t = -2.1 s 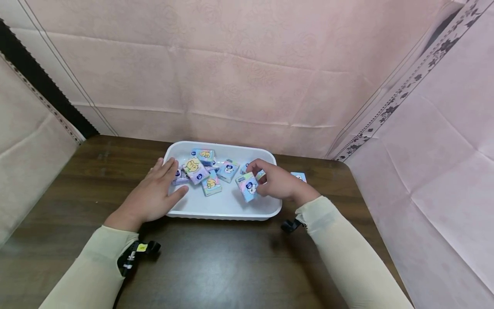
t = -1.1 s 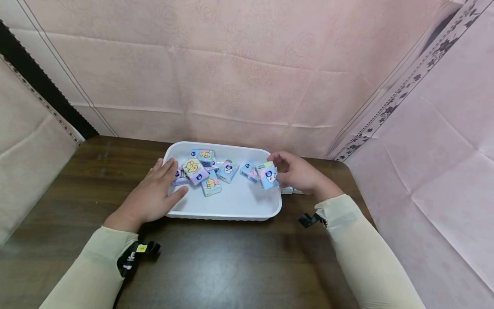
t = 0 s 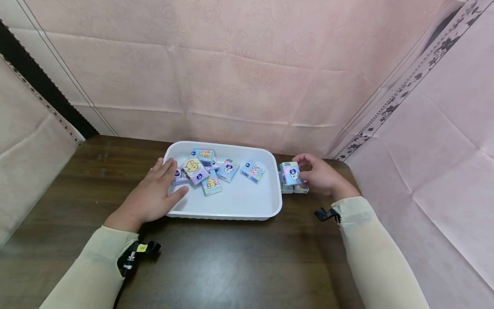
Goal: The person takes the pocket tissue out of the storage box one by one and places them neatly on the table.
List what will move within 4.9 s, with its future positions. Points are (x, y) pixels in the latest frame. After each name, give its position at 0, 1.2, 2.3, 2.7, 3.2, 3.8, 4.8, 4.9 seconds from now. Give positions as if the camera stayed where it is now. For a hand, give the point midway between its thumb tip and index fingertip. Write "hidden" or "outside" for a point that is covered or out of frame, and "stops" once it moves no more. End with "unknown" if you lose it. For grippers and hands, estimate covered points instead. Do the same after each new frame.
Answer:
pink and blue tissue pack with navy cartoon: (290, 173) (312, 177) (312, 182) stops
right hand: (294, 170) (316, 174) (316, 177) (316, 177) (316, 176) (310, 167) (279, 168) (276, 167)

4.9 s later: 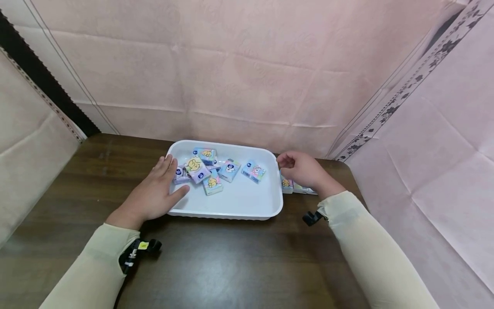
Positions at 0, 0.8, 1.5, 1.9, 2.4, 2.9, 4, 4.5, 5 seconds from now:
blue tissue pack with pink cartoon: (253, 171) (253, 171) (253, 171) (250, 171) (250, 171) (249, 171) (245, 173) (254, 169) (263, 170)
right hand: (278, 167) (257, 165) (249, 170) (248, 170) (246, 170) (246, 169) (243, 171) (251, 167) (262, 167)

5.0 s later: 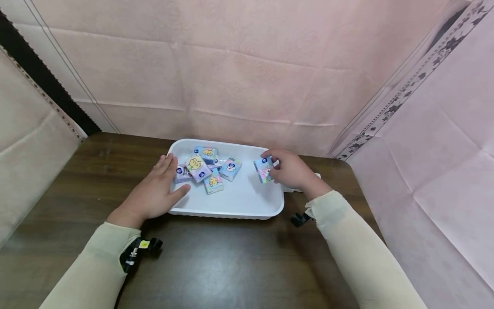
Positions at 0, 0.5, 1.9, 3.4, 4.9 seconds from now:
blue tissue pack with pink cartoon: (265, 169) (276, 171) (314, 178) (329, 183) (326, 184)
right hand: (264, 166) (276, 166) (313, 172) (326, 178) (323, 177)

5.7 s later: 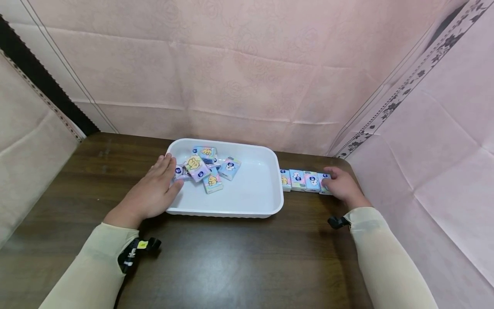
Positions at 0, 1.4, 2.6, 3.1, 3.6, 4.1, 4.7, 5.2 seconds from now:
right hand: (322, 174) (288, 162) (246, 163) (239, 166) (232, 168) stops

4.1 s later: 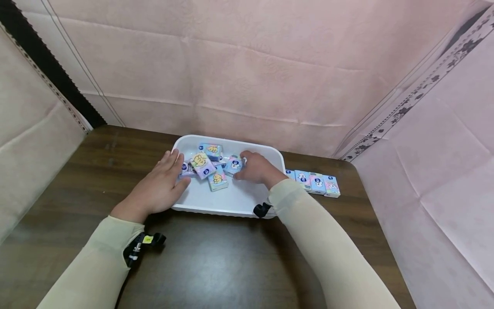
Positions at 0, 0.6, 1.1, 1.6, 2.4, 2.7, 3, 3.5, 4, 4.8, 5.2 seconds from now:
light blue tissue pack with navy cartoon: (234, 166) (236, 168) (237, 170) (244, 172) (273, 175) (286, 175) (300, 174) (323, 175) (339, 180) (345, 186) (345, 186)
right hand: (236, 166) (237, 168) (238, 169) (245, 171) (274, 175) (285, 175) (301, 174) (324, 176) (341, 181) (346, 186) (345, 187)

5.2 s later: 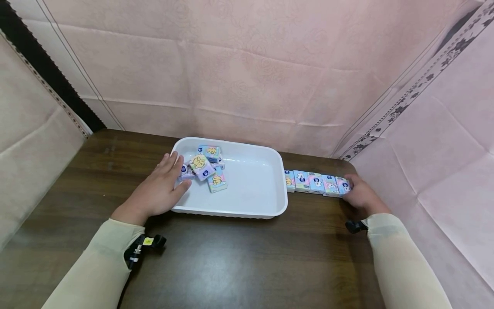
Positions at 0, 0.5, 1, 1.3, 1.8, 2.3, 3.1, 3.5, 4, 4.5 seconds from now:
right hand: (344, 186) (342, 182) (331, 171) (315, 170) (287, 174) (259, 174) (220, 166) (207, 160) (200, 163) (202, 165)

